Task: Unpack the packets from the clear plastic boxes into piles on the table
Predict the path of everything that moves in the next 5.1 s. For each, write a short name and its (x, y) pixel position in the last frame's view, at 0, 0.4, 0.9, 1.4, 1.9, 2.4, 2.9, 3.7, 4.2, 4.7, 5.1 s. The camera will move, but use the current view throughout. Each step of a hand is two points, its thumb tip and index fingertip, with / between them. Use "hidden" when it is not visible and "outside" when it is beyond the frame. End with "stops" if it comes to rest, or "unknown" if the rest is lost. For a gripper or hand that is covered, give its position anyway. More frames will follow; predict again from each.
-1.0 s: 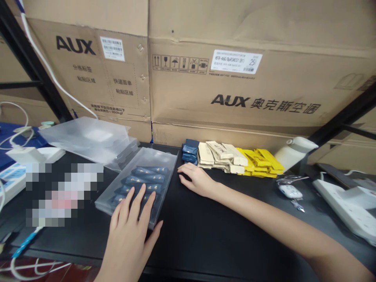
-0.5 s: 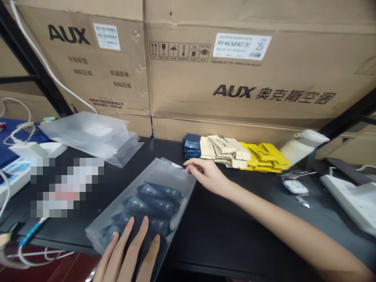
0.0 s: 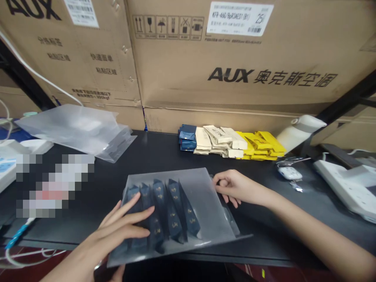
clear plastic box: (173, 215) (176, 200) (181, 202) (184, 201) (192, 203) (201, 207) (195, 214) (190, 213) stops
larger bunch of dark blue packets: (173, 211) (175, 201) (174, 202) (174, 201) (177, 204) (222, 171) (269, 137) (163, 144) (171, 141) (176, 137) (175, 137)
smaller bunch of dark blue packets: (135, 221) (142, 201) (137, 202) (138, 209) (143, 207) (146, 204) (149, 210) (151, 207) stops
right hand: (210, 188)/(214, 192) (225, 195)/(216, 189) (205, 204)/(190, 193) (166, 210)/(166, 175) (158, 211)/(163, 175) unknown

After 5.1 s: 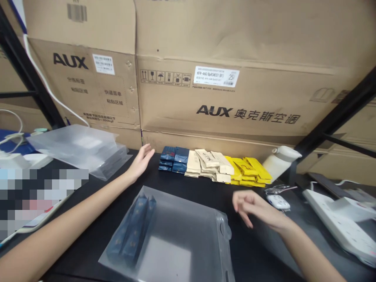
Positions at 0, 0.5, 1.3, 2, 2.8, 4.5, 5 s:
clear plastic box: (170, 239) (171, 223) (182, 213) (186, 217) (179, 231) (172, 202) (180, 204)
smaller bunch of dark blue packets: (133, 231) (134, 224) (145, 213) (149, 208) (141, 218) hidden (246, 180)
left hand: (154, 150)/(154, 146) (151, 200)/(160, 188) (159, 192)/(162, 183) (161, 184)/(161, 178) (157, 177)/(161, 175) (147, 167)/(150, 160) (150, 171)/(154, 168)
right hand: (235, 206)/(235, 216) (225, 211)/(212, 205) (226, 201)/(225, 201) unknown

